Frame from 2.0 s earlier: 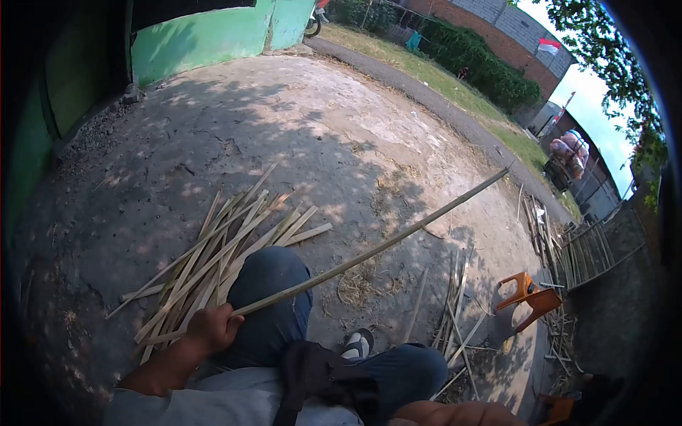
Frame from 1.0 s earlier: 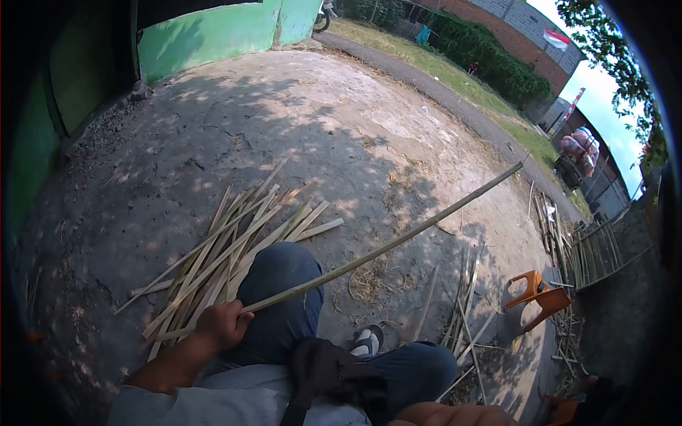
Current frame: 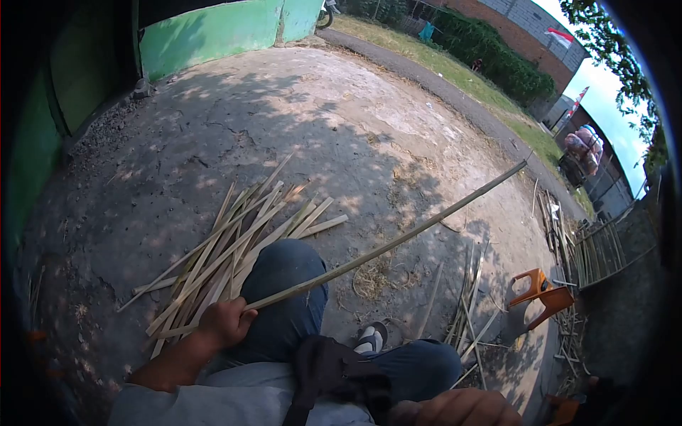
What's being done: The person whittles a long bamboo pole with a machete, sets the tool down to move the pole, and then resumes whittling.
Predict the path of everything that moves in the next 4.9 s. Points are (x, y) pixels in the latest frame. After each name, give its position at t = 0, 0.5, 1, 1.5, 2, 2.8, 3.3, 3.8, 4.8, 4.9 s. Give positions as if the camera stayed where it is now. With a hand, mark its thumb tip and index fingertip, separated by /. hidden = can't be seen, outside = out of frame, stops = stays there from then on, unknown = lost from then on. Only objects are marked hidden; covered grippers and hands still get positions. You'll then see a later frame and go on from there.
long bamboo strip: (373, 255) (362, 245) (361, 247) (356, 245) (355, 243) (362, 235) (363, 236) (366, 237) (367, 245) (369, 245)
machete: (403, 412) (329, 231) (349, 228) (355, 223) (366, 217) (316, 259) (323, 253) (343, 238) (327, 255) (327, 258)
right hand: outside (378, 289)/(385, 291) (391, 279)/(393, 283) (397, 278)/(397, 279) (401, 272)/(401, 275) (379, 291)/(382, 290) (385, 287)/(387, 289) (395, 284)/(396, 286) (388, 286)/(389, 288) (389, 286)/(392, 288)

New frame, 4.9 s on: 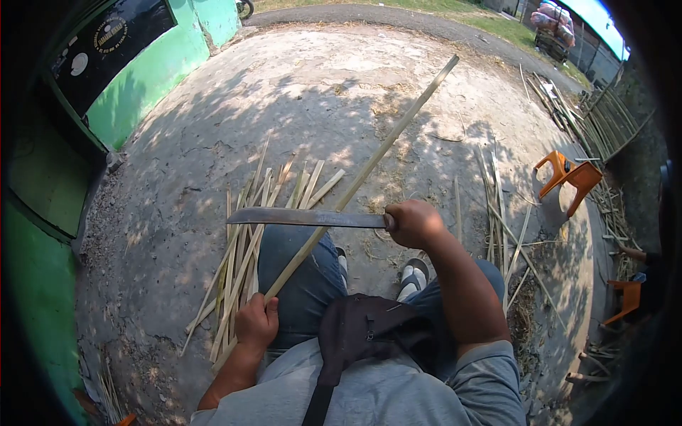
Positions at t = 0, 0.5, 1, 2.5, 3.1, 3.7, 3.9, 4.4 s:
machete: (318, 218) (320, 210) (321, 197) (313, 223) (316, 216) (337, 173) (323, 205) (453, 106)
right hand: (389, 221)/(394, 221) (391, 218)/(395, 219) (391, 212)/(394, 213) (386, 228)/(389, 227) (387, 224)/(391, 225) (400, 211)/(404, 211) (396, 212)/(399, 212) (448, 191)/(450, 161)

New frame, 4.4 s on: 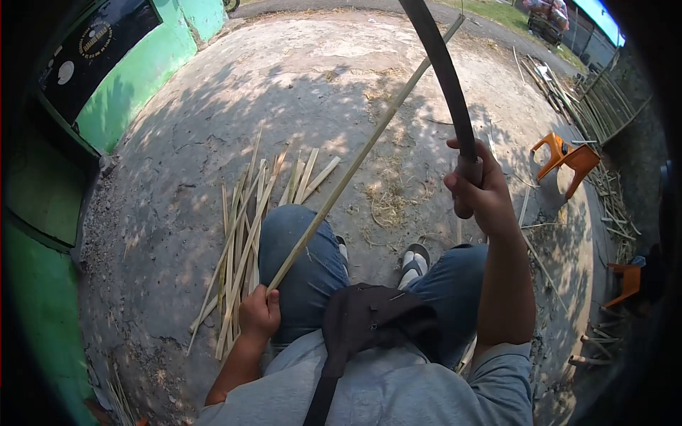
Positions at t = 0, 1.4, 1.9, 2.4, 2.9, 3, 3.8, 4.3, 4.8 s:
long bamboo strip: (354, 168) (345, 177) (343, 178) (344, 177) (351, 172) (350, 175) (347, 179) stops
machete: (452, 91) hidden hidden hidden (572, 211) (554, 95) (300, 202) (313, 185) (311, 185)
right hand: (449, 178)/(449, 147) (621, 190)/(585, 144) (608, 186)/(582, 159) (598, 184)/(582, 174) (613, 138)/(602, 148) (503, 142)/(512, 162) (379, 224)/(381, 220) (384, 214)/(386, 214) (381, 212)/(383, 213)

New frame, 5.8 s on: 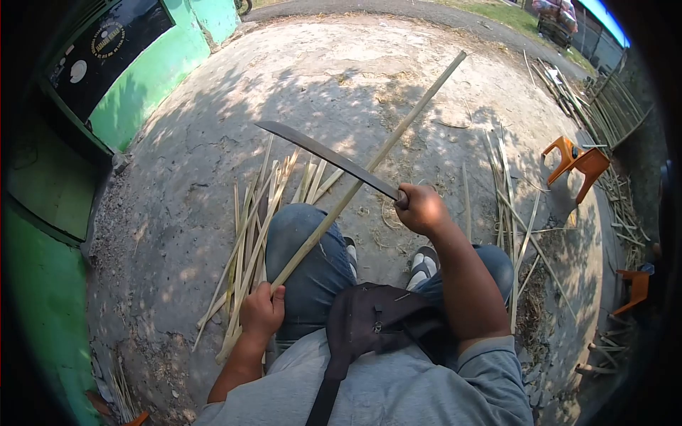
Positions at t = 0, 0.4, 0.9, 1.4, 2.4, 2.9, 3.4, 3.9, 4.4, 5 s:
machete: (338, 161) (312, 216) (309, 217) (303, 221) (325, 181) (335, 165) (306, 224) (325, 188) (322, 204) (319, 201)
right hand: (401, 199)/(403, 200) (386, 223)/(389, 221) (383, 227)/(388, 224) (381, 231)/(383, 226) (394, 209)/(396, 209) (402, 199)/(404, 200) (382, 229)/(385, 227) (395, 219)/(396, 217) (396, 216)/(397, 216) (390, 219)/(393, 218)

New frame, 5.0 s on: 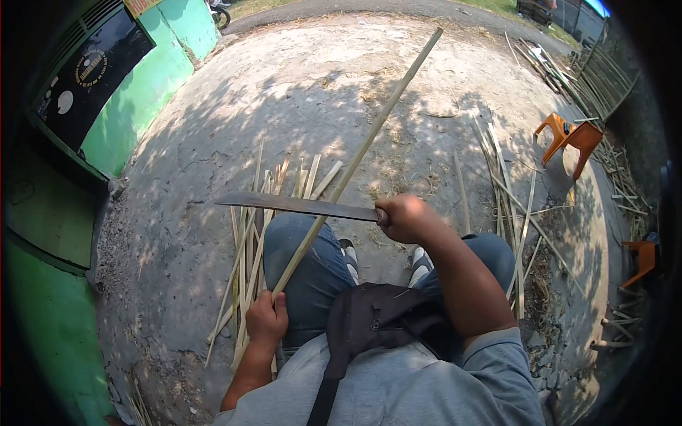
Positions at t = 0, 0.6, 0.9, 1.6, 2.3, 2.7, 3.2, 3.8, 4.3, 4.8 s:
machete: (308, 207) (316, 195) (309, 194) (308, 199) (321, 179) (311, 212) (320, 189) (322, 187) (303, 220) (320, 172)
right hand: (381, 217)/(384, 216) (388, 208)/(393, 207) (385, 213)/(387, 210) (385, 212)/(390, 209) (391, 204)/(395, 206) (386, 217)/(386, 216) (392, 211)/(393, 210) (393, 203)/(393, 204) (377, 227)/(378, 225) (388, 208)/(390, 207)

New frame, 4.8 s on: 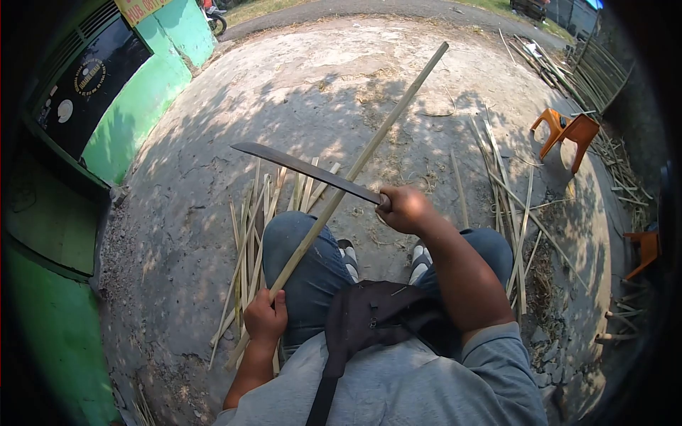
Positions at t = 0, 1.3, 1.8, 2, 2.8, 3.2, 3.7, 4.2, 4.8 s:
machete: (317, 173) (303, 222) (309, 195) (299, 228) (299, 227) (319, 178) (320, 168) stops
right hand: (383, 205)/(386, 204) (375, 215)/(380, 214) (383, 211)/(383, 209) (369, 226)/(371, 222) (370, 223)/(372, 220) (392, 196)/(395, 196) (386, 200)/(389, 199) stops

